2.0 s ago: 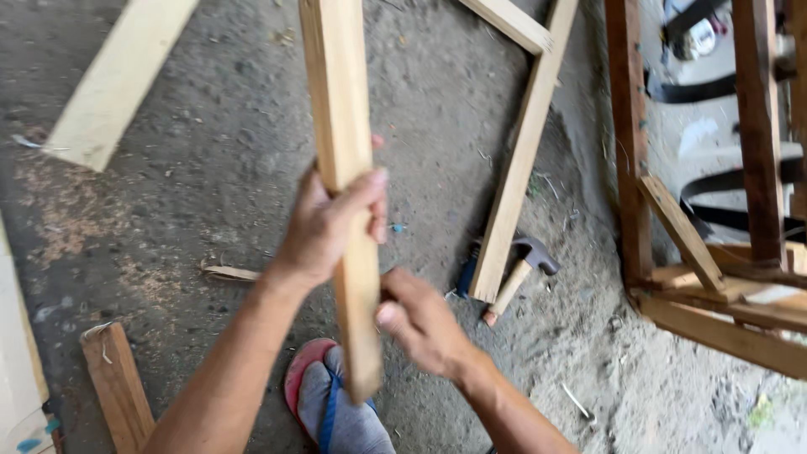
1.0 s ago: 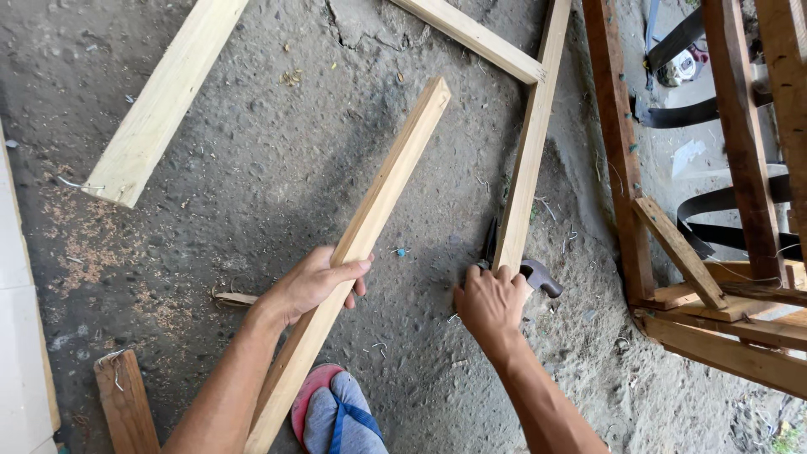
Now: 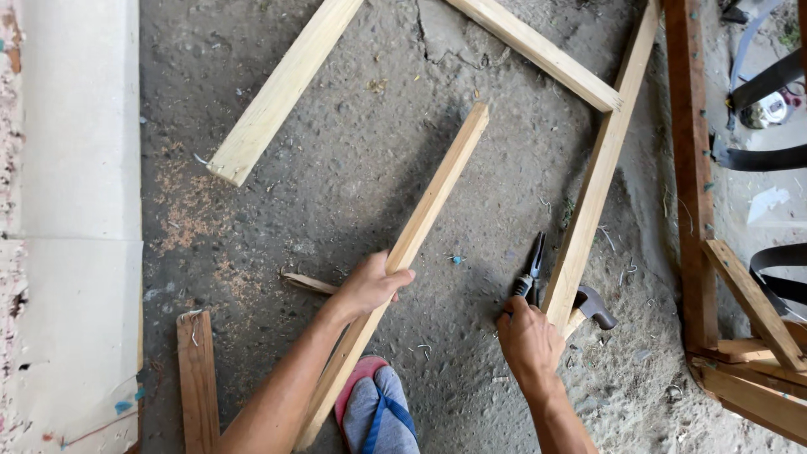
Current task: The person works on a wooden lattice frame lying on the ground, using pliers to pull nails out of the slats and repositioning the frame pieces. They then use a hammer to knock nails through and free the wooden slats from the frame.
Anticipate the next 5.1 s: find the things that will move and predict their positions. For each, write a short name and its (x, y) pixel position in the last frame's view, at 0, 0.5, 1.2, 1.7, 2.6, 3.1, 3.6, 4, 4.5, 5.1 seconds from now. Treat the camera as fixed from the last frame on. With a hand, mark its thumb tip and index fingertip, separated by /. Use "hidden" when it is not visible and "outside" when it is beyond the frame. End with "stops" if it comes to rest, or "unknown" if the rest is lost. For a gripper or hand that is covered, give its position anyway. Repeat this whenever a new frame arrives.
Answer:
short pale wooden slat: (403, 252) (368, 238) (341, 224) (332, 239) (332, 239) (332, 239) (332, 239) (341, 219) (372, 219) (414, 203)
blue-handled long-nose pliers: (528, 280) (521, 268) (461, 263) (319, 211) (210, 175) (66, 181) (62, 177) (247, 235) (446, 290) (502, 264)
long pale slat with a knot: (296, 69) (296, 69) (296, 69) (282, 60) (270, 49) (265, 46) (264, 38) (326, 2) stops
left hand: (411, 274)/(407, 269) (376, 251)/(363, 237) (340, 228)/(318, 211) (265, 192)/(257, 169) (225, 177)/(258, 168) (219, 170)/(256, 159) (211, 173)/(248, 159) (341, 229)/(313, 219) (386, 249)/(356, 221) (422, 254)/(402, 225)
right hand: (505, 316)/(511, 309) (514, 297)/(508, 259) (501, 286)/(504, 234) (444, 214)/(431, 222) (330, 172)/(326, 153) (293, 233)/(281, 230) (277, 235)/(251, 236) (414, 317)/(399, 288) (469, 298)/(464, 279) (498, 265)/(499, 242)

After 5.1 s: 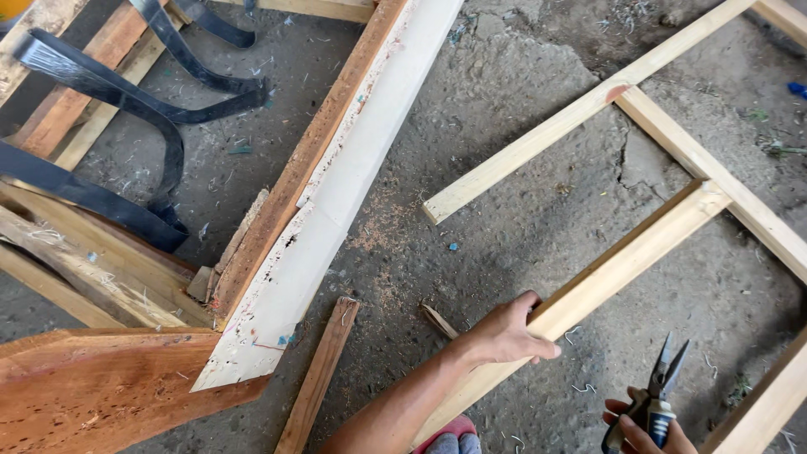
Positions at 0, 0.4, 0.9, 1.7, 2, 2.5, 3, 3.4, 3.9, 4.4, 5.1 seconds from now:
short pale wooden slat: (570, 305) (552, 320) (557, 337) (545, 348) (549, 340) (551, 343) (542, 346) (532, 353) (544, 402) (471, 372) (236, 453)
blue-handled long-nose pliers: (653, 406) (680, 373) (759, 318) (704, 352) (677, 353) (749, 316) (743, 317) (716, 354) (707, 411) (660, 377) (636, 373)
left hand: (557, 355)/(542, 320) (547, 359)/(548, 326) (546, 382)/(550, 350) (504, 404)/(517, 386) (523, 400)/(529, 378) (531, 390)/(530, 366) (528, 391)/(524, 361) (502, 408)/(516, 382) outside/(507, 451) (470, 412)/(469, 393) outside
right hand: (625, 413)/(634, 389) (651, 385)/(670, 369) (762, 344)/(799, 304) (701, 371)/(675, 381) (647, 367)/(627, 341) (777, 350)/(798, 303) (769, 331)/(778, 314) (706, 366)/(677, 367) (743, 453)/(691, 437) (633, 396)/(624, 366) (618, 383)/(614, 365)

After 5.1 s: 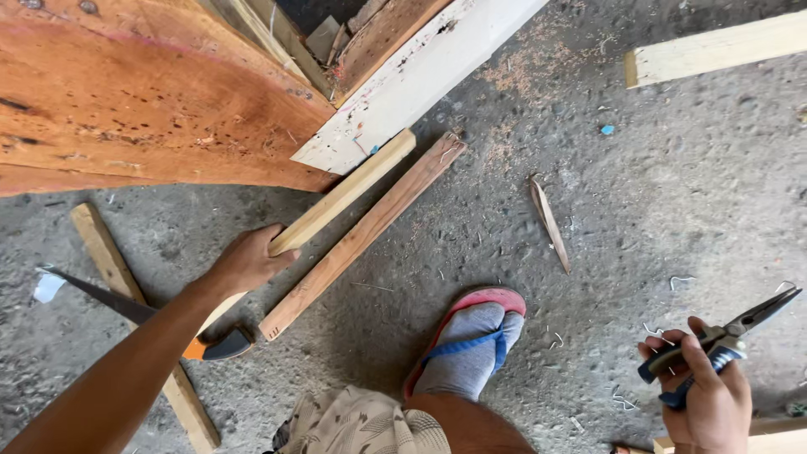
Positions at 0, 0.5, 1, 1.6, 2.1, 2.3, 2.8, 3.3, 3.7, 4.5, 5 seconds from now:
short pale wooden slat: (300, 231) (364, 231) (377, 264) (190, 328) hidden hidden hidden hidden hidden hidden hidden
blue-handled long-nose pliers: (719, 344) (720, 359) (730, 328) (737, 335) (776, 394) outside outside (737, 435) outside outside (716, 437)
pale wooden lattice frame: (772, 441) (772, 441) (772, 441) (772, 441) (772, 441) (772, 441) outside outside outside outside outside
long pale slat with a knot: (731, 47) (731, 47) (731, 47) (731, 47) (731, 47) (731, 47) (731, 47) outside outside outside outside
reddish-brown wooden slat: (362, 236) (362, 236) (416, 259) (209, 313) hidden hidden hidden hidden hidden hidden hidden
left hand: (298, 257)/(284, 253) (367, 260)/(343, 225) (362, 310)/(342, 271) (212, 360)/(176, 355) (314, 205)/(293, 188) (407, 282)/(409, 263) (673, 369)/(674, 342) (690, 390)/(671, 386) (704, 390)/(684, 390) (718, 397)/(703, 395) (763, 211)/(778, 178)
right hand: (693, 343)/(696, 326) (694, 354)/(700, 335) (701, 327)/(708, 311) (709, 331)/(717, 315) (738, 386)/(755, 371) (754, 441)/outside (708, 430)/(712, 449) (706, 402)/(702, 403) (737, 452)/(746, 443) (703, 436)/(701, 420) (696, 401)/(680, 409)

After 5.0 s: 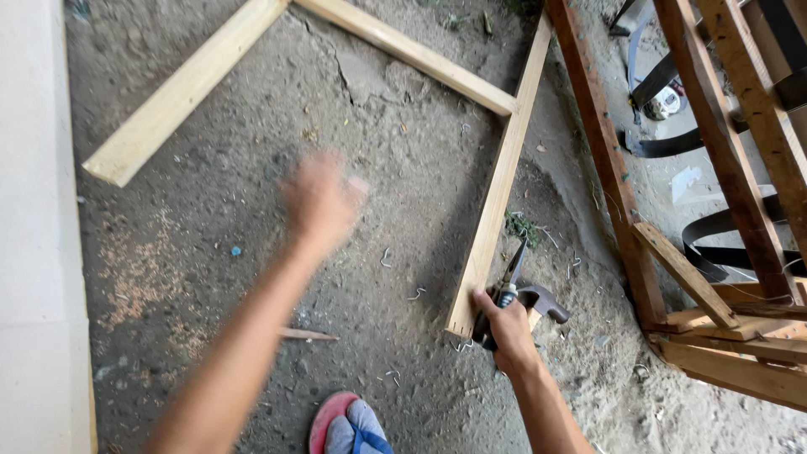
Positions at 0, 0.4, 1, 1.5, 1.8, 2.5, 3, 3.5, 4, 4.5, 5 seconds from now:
blue-handled long-nose pliers: (504, 291) (499, 286) (499, 307) (489, 308) (514, 303) (566, 299) (553, 285) (567, 344) (573, 303) (560, 307) (534, 309)
pale wooden lattice frame: (514, 107) (513, 108) (475, 116) (443, 112) (454, 102) (474, 86) (468, 106) (466, 97) (468, 91) (470, 101) (464, 112)
long pale slat with a knot: (208, 63) (225, 55) (114, 85) (79, 95) (104, 121) (151, 132) (168, 147) (159, 144) (169, 145) (176, 151) (183, 141)
left hand: (353, 191)/(336, 172) (183, 143)/(130, 98) (97, 278)/(65, 273) (86, 302)/(56, 304) (100, 324)/(69, 326) (153, 336)/(166, 325) (180, 344)/(175, 344) (131, 344)/(168, 331) (173, 335)/(176, 338) (176, 337)/(140, 328) (186, 329)/(154, 324)
right hand: (476, 290)/(481, 301) (479, 287)/(480, 293) (471, 312)/(484, 324) (468, 314)/(467, 320) (506, 314)/(477, 311) (549, 296)/(526, 291) (534, 306)/(548, 312) (550, 305)/(509, 292) (555, 300)/(537, 295) (536, 315)/(528, 308) (509, 317)/(511, 321)

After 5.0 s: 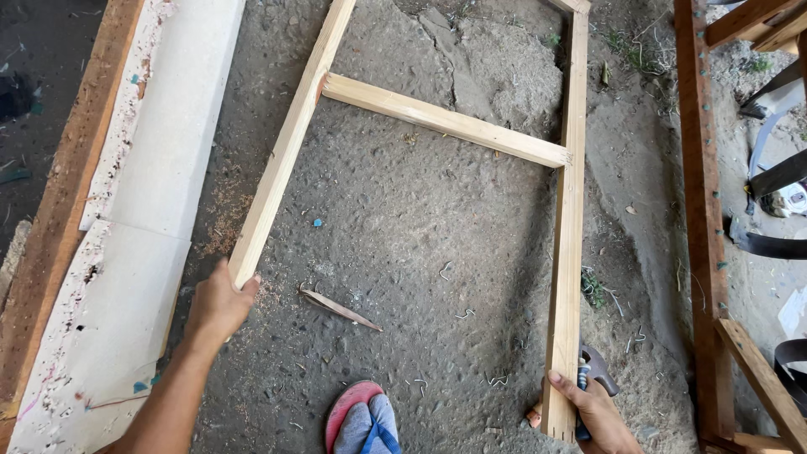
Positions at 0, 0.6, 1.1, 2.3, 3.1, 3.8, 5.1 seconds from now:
blue-handled long-nose pliers: (583, 373) (607, 374) (608, 377) (591, 349) (607, 351) (587, 338) (435, 276)
long pale slat with a knot: (296, 120) (294, 130) (316, 125) (314, 125) (338, 115) (337, 139) (364, 144)
left hand: (257, 281)/(233, 268) (253, 270)/(269, 276) (285, 282)/(272, 283) (280, 270)/(315, 253) (334, 281)/(334, 293) (336, 294)/(342, 304) (380, 314)/(378, 329)
right hand: (554, 372)/(554, 378) (596, 375)/(576, 374) (592, 378)/(568, 371) (555, 358)/(579, 361) (584, 356)/(582, 367) (568, 346)/(603, 337) (346, 224)/(371, 221)

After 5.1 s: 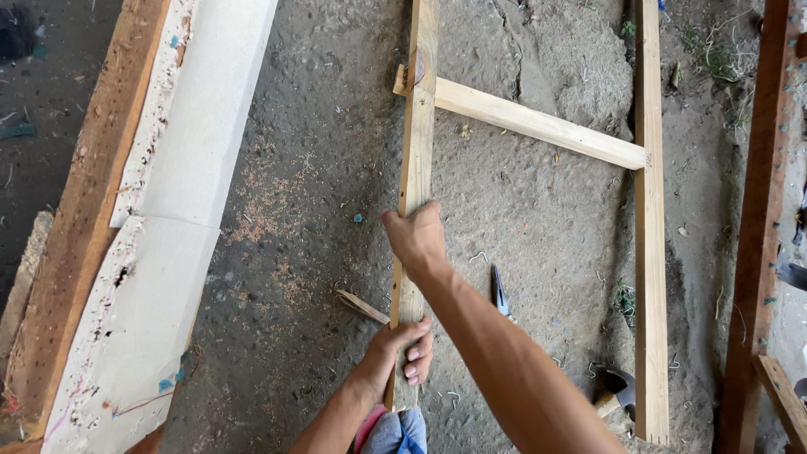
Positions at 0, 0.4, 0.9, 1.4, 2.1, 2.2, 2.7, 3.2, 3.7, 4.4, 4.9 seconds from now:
blue-handled long-nose pliers: (501, 298) (501, 298) (501, 298) (501, 298) (501, 298) (501, 298) (501, 298) (501, 298) (501, 298) (501, 298) (532, 332)
pale wooden lattice frame: (643, 158) (643, 158) (645, 156) (641, 158) (638, 157) (637, 169) (644, 170) (654, 168) (648, 178) stops
long pale slat with a knot: (419, 132) (423, 126) (423, 130) (423, 135) (417, 126) (415, 148) (426, 137) (441, 141) (453, 153) (439, 182) (438, 173)
left hand: (421, 323)/(417, 338) (433, 327)/(423, 350) (436, 320)/(426, 344) (437, 325)/(422, 348) (412, 340)/(401, 332) (403, 341)/(392, 336) (427, 346)/(427, 342) (436, 364)/(443, 380) (450, 377)/(426, 346) (436, 358)/(426, 349) (394, 394)/(384, 381)
right hand: (388, 218)/(413, 217) (397, 226)/(412, 220) (398, 218)/(421, 212) (404, 221)/(409, 225) (387, 230)/(388, 217) (385, 229)/(387, 217) (396, 237)/(403, 236) (417, 260)/(417, 241) (423, 248)/(424, 247) (483, 354)/(523, 331) (518, 352)/(515, 332)

